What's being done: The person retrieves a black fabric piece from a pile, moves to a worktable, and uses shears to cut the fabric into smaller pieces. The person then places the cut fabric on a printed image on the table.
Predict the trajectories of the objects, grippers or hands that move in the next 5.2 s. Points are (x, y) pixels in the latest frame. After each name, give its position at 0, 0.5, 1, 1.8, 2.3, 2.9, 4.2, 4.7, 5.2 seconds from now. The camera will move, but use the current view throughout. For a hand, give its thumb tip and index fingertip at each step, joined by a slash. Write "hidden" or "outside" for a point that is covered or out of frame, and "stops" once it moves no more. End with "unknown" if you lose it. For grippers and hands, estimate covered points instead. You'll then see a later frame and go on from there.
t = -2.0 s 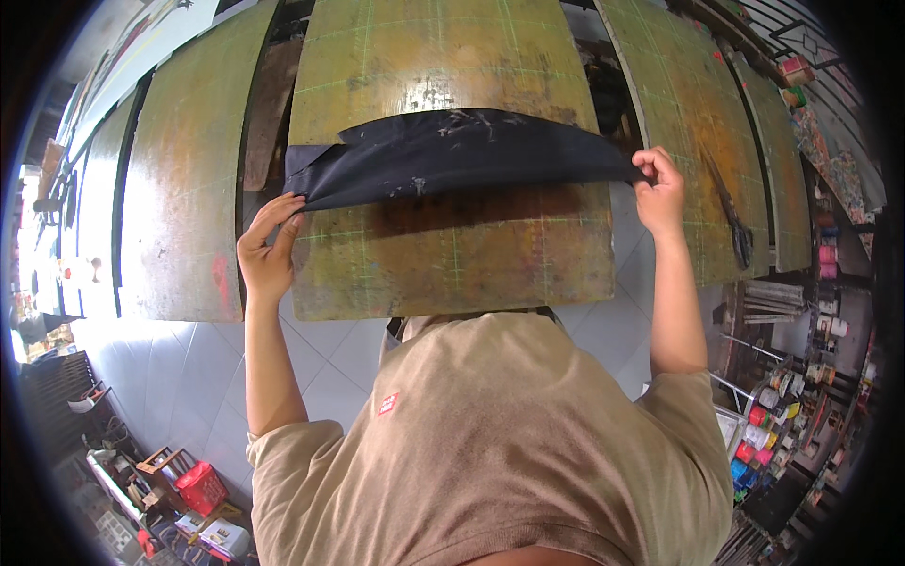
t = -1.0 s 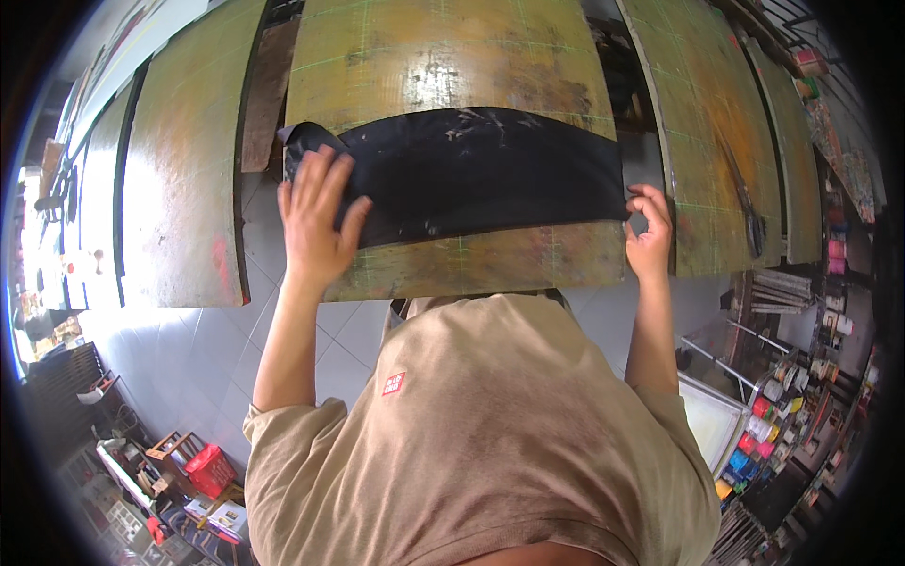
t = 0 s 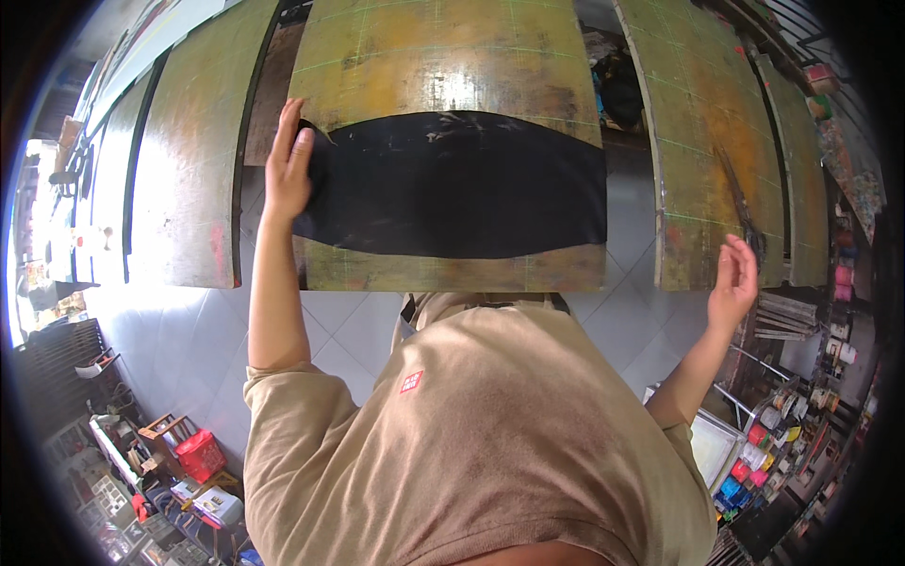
large black-handled shears: (742, 211) (744, 213) (743, 237) (468, 357) (478, 371) (463, 374) (445, 318) (446, 311) (451, 304)
left hand: (311, 129)/(302, 99) (353, 214)/(346, 182) (396, 254)/(392, 234) (436, 242)/(440, 237) (429, 241)/(431, 240) (430, 236)/(437, 234) (423, 246)/(436, 235) stops
right hand: (724, 252)/(731, 239) (753, 247)/(758, 234) (743, 268)/(748, 249) (469, 433)/(474, 378) (475, 441)/(479, 398) (458, 444)/(464, 403) (433, 382)/(441, 345) (432, 374)/(441, 340) (435, 363)/(443, 333)

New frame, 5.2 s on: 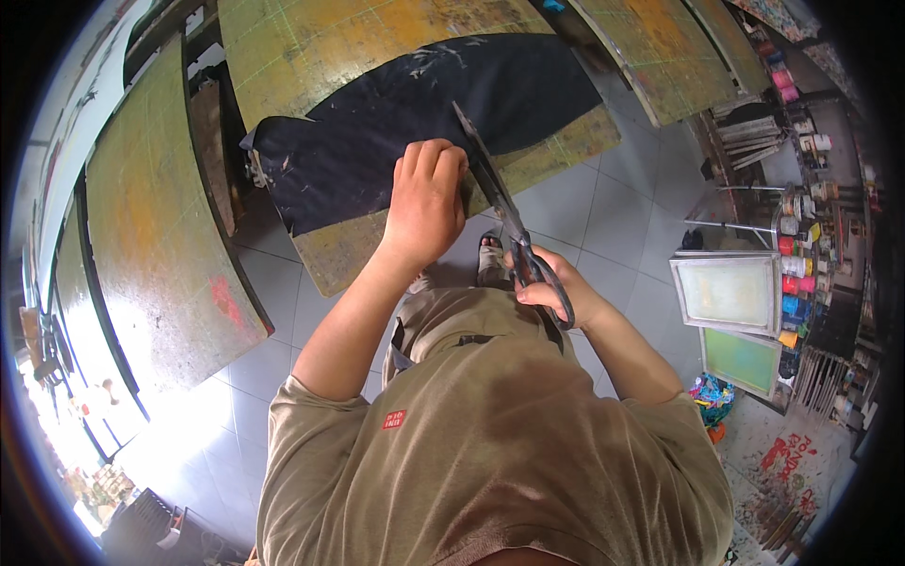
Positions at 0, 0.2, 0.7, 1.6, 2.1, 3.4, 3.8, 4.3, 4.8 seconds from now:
large black-handled shears: (512, 216) (513, 212) (511, 214) (498, 195) (497, 190) (504, 174) (498, 175) (495, 172) (501, 159)
right hand: (519, 293)/(506, 265) (520, 289)/(508, 261) (521, 293)/(508, 267) (507, 277)/(496, 248) (504, 272)/(494, 242) (518, 263)/(496, 232) (510, 261)/(492, 231) (506, 254)/(491, 230) (522, 247)/(498, 220)

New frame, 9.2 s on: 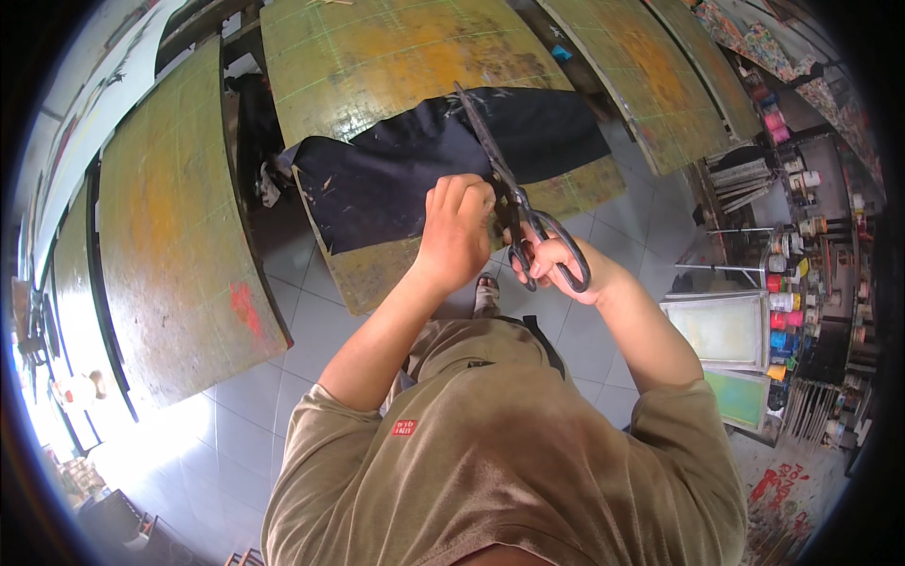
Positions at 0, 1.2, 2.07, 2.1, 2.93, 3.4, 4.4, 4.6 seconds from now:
black fabric piece: (460, 147) (470, 172) (464, 174) (464, 171) (463, 167) (465, 158) (467, 169) (462, 170)
large black-handled shears: (516, 191) (516, 239) (517, 236) (517, 233) (514, 217) (516, 218) (515, 227) (523, 232)
left hand: (479, 213)/(490, 194) (474, 242)/(487, 225) (480, 259)/(494, 233) (480, 257)/(494, 231) (483, 251)/(496, 229) (491, 232)/(496, 205) (475, 196)/(431, 131) (474, 201)/(406, 134)
right hand: (536, 270)/(508, 242) (534, 318)/(513, 286) (527, 312)/(506, 281) (527, 310)/(505, 278) (532, 300)/(502, 265) (531, 298)/(507, 261) (542, 311)/(513, 272) (546, 314)/(515, 277)

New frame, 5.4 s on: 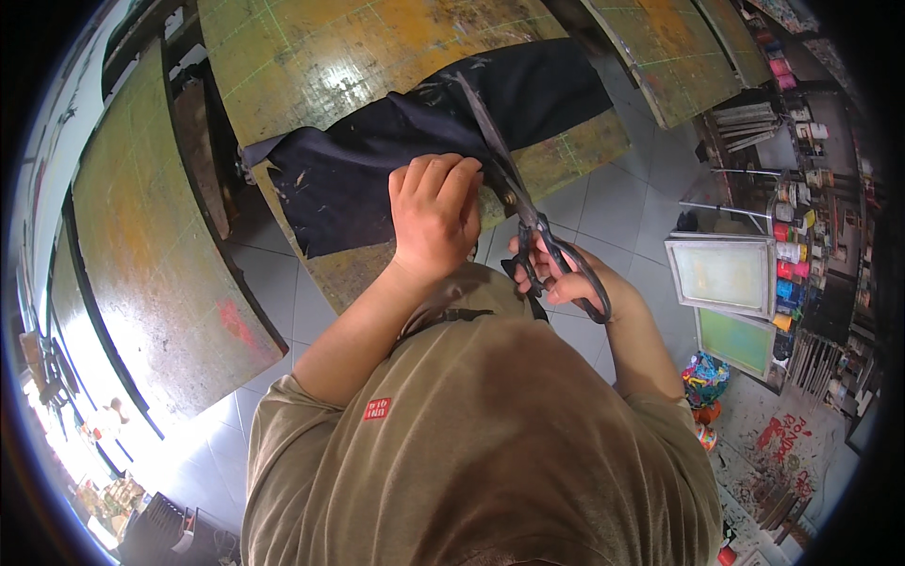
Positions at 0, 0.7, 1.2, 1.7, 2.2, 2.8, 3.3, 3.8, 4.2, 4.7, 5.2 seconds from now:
black fabric piece: (438, 132) (440, 131) (440, 132) (440, 130) (440, 135) (438, 139) (438, 140) (436, 139) (437, 138) (457, 134) (465, 127)
large black-handled shears: (522, 202) (519, 204) (515, 204) (512, 200) (528, 218) (517, 217) (514, 211) (508, 208) (507, 210) (643, 213) (671, 54)
left hand: (471, 187)/(477, 165) (470, 187)/(482, 172) (469, 193)/(483, 174) (464, 205)/(480, 174) (463, 194)/(479, 170) (471, 199)/(482, 181) (472, 201)/(484, 183) (470, 203)/(484, 182) (473, 200)/(484, 180) (468, 195)/(473, 173) (419, 164)/(402, 135)
right hand: (550, 295)/(515, 251) (545, 293)/(517, 254) (539, 291)/(512, 253) (537, 292)/(507, 251) (557, 310)/(523, 263) (544, 306)/(516, 264) (543, 301)/(512, 259) (535, 296)/(505, 254) (532, 295)/(502, 250) (641, 289)/(630, 229) (675, 83)/(689, 65)

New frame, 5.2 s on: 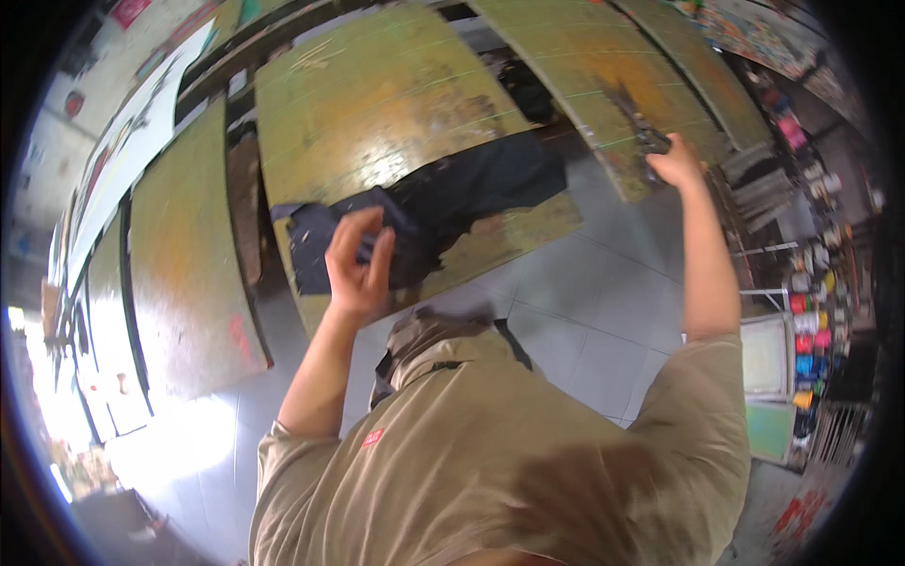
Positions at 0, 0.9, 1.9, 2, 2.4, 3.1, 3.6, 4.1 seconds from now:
black fabric piece: (428, 209) (418, 224) (395, 140) (381, 109) (393, 179) (399, 177) (403, 190) (410, 192)
large black-handled shears: (642, 130) (616, 115) stops
left hand: (390, 236)/(380, 213) (326, 218)/(321, 208) (278, 163)/(280, 148) (267, 162)/(267, 151) (317, 255)/(308, 243) (361, 247)/(354, 229) (370, 253)/(367, 244) (348, 166)/(337, 164)
right hand: (653, 160)/(670, 139) (520, 134)/(508, 110) (527, 85)/(509, 76) (529, 79)/(517, 70) (517, 164)/(508, 146) (488, 175)/(482, 160) (488, 195)/(487, 192) (462, 130)/(469, 115)

